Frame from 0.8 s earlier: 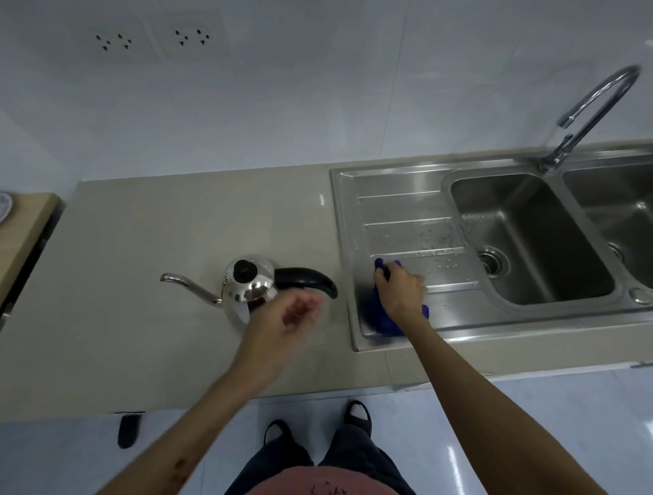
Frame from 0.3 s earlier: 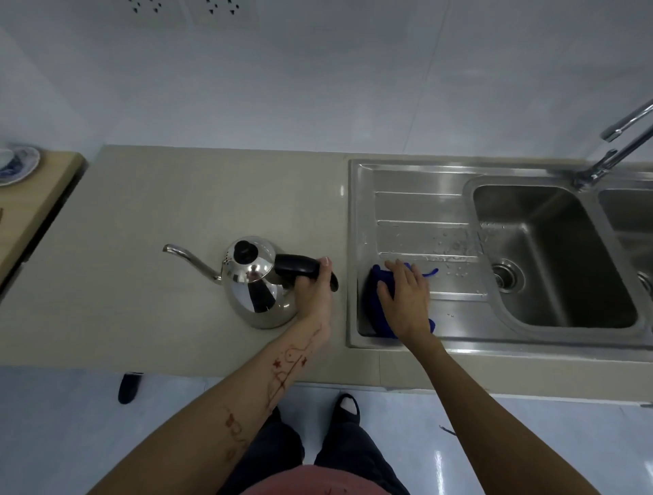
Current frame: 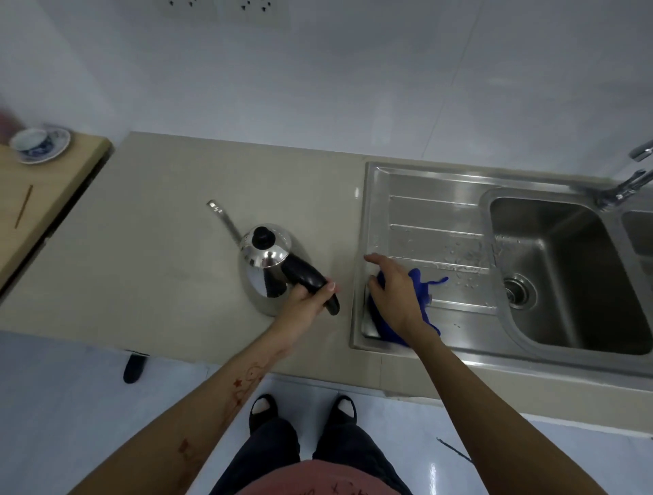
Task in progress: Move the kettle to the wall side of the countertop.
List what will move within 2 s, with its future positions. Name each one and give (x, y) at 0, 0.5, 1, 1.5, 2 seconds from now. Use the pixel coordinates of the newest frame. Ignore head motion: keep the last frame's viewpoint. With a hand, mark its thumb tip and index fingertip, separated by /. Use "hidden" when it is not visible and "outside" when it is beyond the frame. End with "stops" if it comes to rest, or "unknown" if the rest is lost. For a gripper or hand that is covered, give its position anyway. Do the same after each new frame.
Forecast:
steel gooseneck kettle with black handle: (271, 268) (267, 260) (267, 256) (279, 181) (297, 147)
left hand: (332, 287)/(336, 287) (253, 298)/(242, 297) (227, 280)/(229, 273) (242, 182)/(247, 175) (263, 142)/(270, 135)
right hand: (372, 279)/(366, 258) (285, 265)/(291, 215) (273, 278)/(277, 214) (275, 196)/(302, 153) (290, 158)/(320, 124)

